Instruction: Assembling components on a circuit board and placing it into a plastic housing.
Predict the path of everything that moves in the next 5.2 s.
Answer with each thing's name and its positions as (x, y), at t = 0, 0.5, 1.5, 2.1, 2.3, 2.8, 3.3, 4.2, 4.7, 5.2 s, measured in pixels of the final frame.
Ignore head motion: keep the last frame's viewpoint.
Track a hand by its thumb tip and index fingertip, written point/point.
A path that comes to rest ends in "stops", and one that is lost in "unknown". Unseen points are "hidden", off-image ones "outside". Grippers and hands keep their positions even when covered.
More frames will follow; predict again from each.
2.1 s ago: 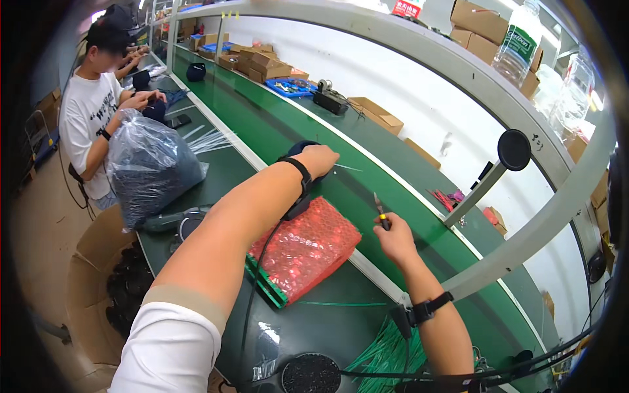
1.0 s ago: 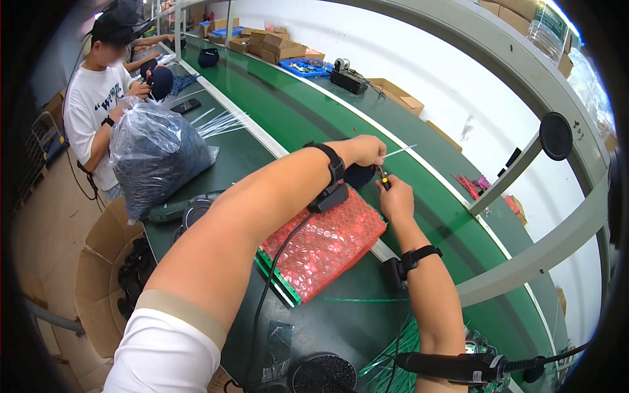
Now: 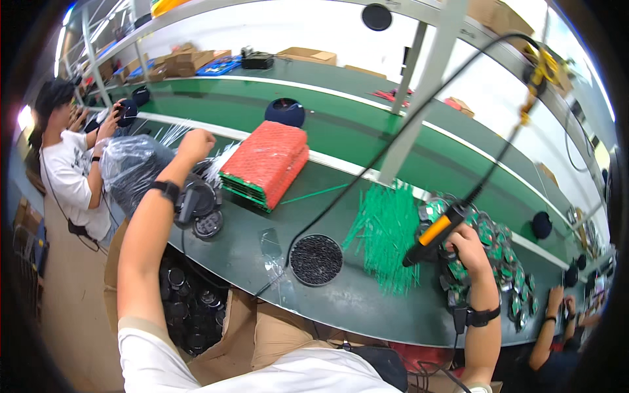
yellow and black cutting pliers: (384, 208) (412, 285) (408, 283) (408, 283) (408, 283) (408, 283) hidden hidden (414, 272) (375, 322)
round black plastic housing: (200, 198) (202, 195) hidden (351, 309) (358, 307) (362, 298) (360, 304) stops
red bubble-wrapped bundle of circuit boards: (265, 155) (265, 155) (265, 155) (265, 155) (265, 155) (265, 155) (271, 152) (240, 146) (211, 271) (207, 270)
left hand: (211, 145)/(212, 143) (196, 206)/(182, 186) (205, 243)/(200, 244) (337, 324)/(343, 312) (345, 321)/(351, 304) (281, 298)/(282, 291) (277, 178)/(258, 153) (222, 143)/(234, 146) (207, 296)/(218, 271) (236, 294)/(195, 262)
right hand: (447, 232)/(444, 231) (409, 295)/(421, 281) (419, 282)/(427, 276) (371, 323)/(370, 306) (365, 335)/(375, 316) (355, 328)/(373, 313) (347, 241)/(348, 233) (387, 290)/(404, 283) (414, 290)/(423, 284) (403, 342)/(367, 323)

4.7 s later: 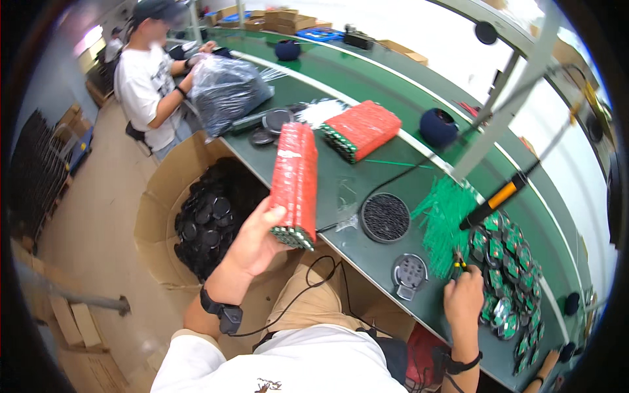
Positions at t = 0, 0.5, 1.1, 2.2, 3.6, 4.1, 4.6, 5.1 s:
yellow and black cutting pliers: (459, 264) (438, 271) (333, 191) (335, 162) (428, 254) (457, 284) stops
red bubble-wrapped bundle of circuit boards: (295, 185) (278, 177) (287, 165) (296, 167) (283, 162) (306, 172) (435, 66) (416, 121)
left hand: (280, 208)/(295, 192) (309, 217)/(280, 172) (331, 246)/(327, 212) (343, 248)/(340, 218) (318, 230)/(314, 207) (292, 215)/(288, 203) (388, 121)/(383, 110) (401, 144)/(392, 133)
right hand: (453, 283)/(463, 279) (462, 298)/(432, 273) (358, 198)/(338, 213) (364, 163)/(355, 180) (436, 289)/(445, 271) (451, 301)/(470, 285) (466, 146)/(457, 159) (454, 127)/(443, 131)

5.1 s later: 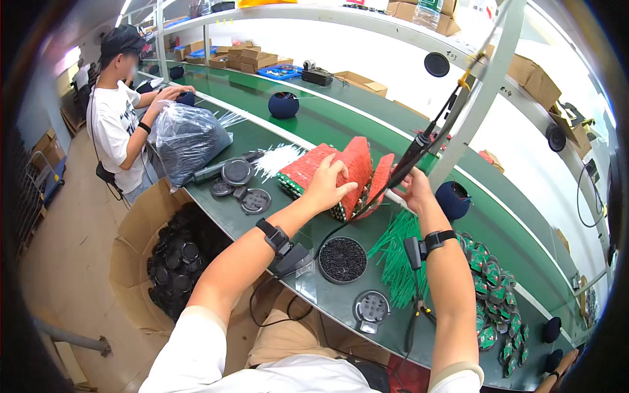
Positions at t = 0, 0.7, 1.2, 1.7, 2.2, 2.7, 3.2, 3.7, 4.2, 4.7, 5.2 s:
yellow and black cutting pliers: (421, 313) (421, 313) (421, 313) (421, 313) (421, 313) (445, 305) (433, 311) (384, 337) (386, 339) (381, 340) (386, 345)
red bubble-wrapped bundle of circuit boards: (356, 175) (321, 163) (319, 182) stops
green circuit board panel: hidden (352, 200) (362, 203) (354, 148) (345, 304) (339, 308) (338, 291) (329, 277) (335, 277) (334, 279) (348, 293)
left hand: (352, 187)/(343, 178) (295, 155)/(294, 153) (352, 196)/(348, 199) (339, 145)/(331, 137) (319, 314)/(323, 290) (327, 325)/(323, 294) (330, 313)/(319, 282) (326, 305)/(313, 275) (327, 302)/(320, 275) (315, 295)/(313, 273) (325, 302)/(328, 276)
right hand: (405, 162)/(395, 167) (377, 202)/(379, 183) (372, 230)/(370, 215) (438, 214)/(435, 213) (360, 337)/(364, 323) (439, 316)/(443, 318) (443, 317)/(430, 314) (369, 346)/(373, 328) (370, 350)/(373, 333) (365, 352)/(365, 339) (371, 359)/(366, 352)

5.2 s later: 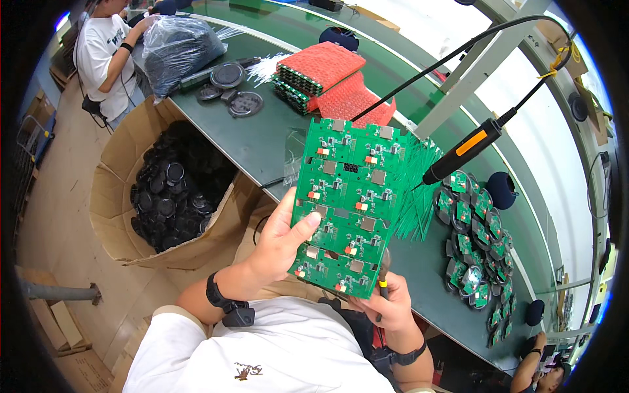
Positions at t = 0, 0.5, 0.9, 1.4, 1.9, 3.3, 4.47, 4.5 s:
yellow and black cutting pliers: (383, 281) (390, 267) (391, 260) (387, 270) (395, 258) (394, 257) (405, 300) (417, 297)
green circuit board panel: (346, 206) (347, 205) (348, 207) (344, 233) (344, 238) (330, 214) (311, 199) (305, 191)
left hand: (317, 214)/(323, 184) (315, 228)/(319, 195) (318, 228)/(321, 195) (309, 202)/(330, 190) (310, 214)/(327, 199) (295, 195)/(308, 187) (269, 188)/(286, 182) (262, 187)/(280, 181)
right hand: (364, 296)/(359, 287) (371, 277)/(371, 264) (371, 274)/(369, 258) (365, 284)/(360, 268) (372, 270)/(369, 259) (378, 270)/(380, 247) (381, 315)/(375, 303) (394, 311)/(389, 299)

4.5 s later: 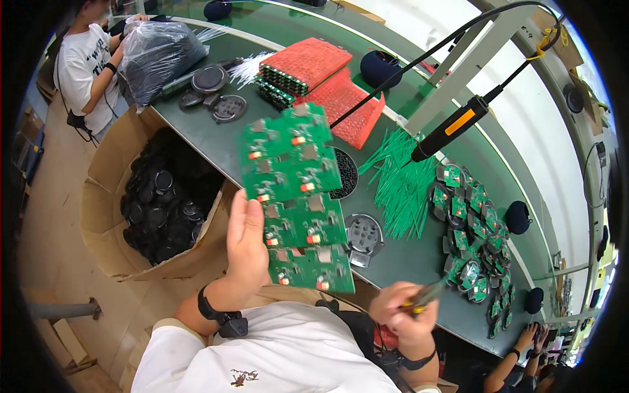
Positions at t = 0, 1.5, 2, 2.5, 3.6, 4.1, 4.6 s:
yellow and black cutting pliers: (418, 304) (481, 217) (454, 120) (436, 110) (466, 124) (487, 148) (491, 140)
green circuit board panel: (296, 198) (293, 56) (292, 65) (292, 65) (292, 65) (292, 65) (296, 53)
white zip tie tail: hidden (435, 77) (453, 91) (464, 100) (458, 51) hidden hidden
left hand: (251, 198)/(269, 189) (287, 42)/(281, 44) (383, 60)/(386, 56) (426, 92)/(421, 89) (407, 56)/(402, 55) (239, 60)/(236, 63) (286, 39)/(282, 40)
right hand: (394, 319)/(389, 306) (479, 224)/(472, 211) (450, 127)/(449, 123) (436, 120)/(432, 121) (461, 125)/(466, 127) (480, 151)/(480, 154) (482, 141)/(481, 143)

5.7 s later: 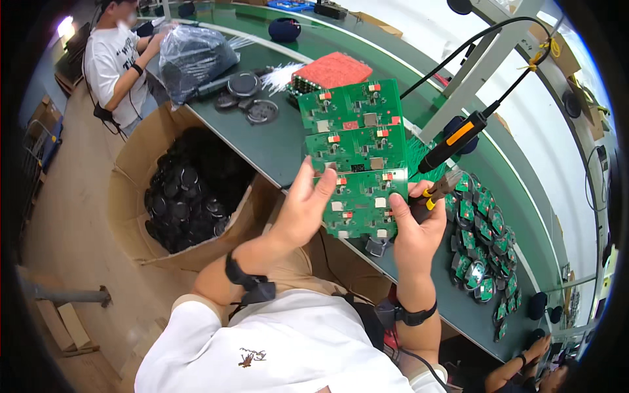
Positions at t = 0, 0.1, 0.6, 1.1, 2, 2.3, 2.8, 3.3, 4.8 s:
yellow and black cutting pliers: (431, 198) (420, 201) (382, 255) (375, 263) (382, 253) (383, 244) (389, 245) (401, 236) (402, 242)
green circuit board panel: (356, 157) (352, 167) (338, 168) (347, 182) (355, 202) (347, 191) (354, 209) (355, 214) (370, 200)
left hand: (328, 172)/(320, 144) (330, 172)/(325, 149) (308, 163)/(314, 152) (316, 167)/(324, 160) (325, 181)/(333, 173) (318, 178)/(323, 171) (324, 187)/(335, 182) (331, 197)/(344, 189) (366, 201)/(366, 184)
right hand: (395, 195)/(415, 191) (392, 203)/(407, 195) (364, 265)/(366, 254) (361, 278)/(358, 271) (363, 265)/(359, 259) (366, 252)/(364, 240) (370, 253)/(364, 240) (383, 240)/(381, 234) (384, 249)/(382, 246)

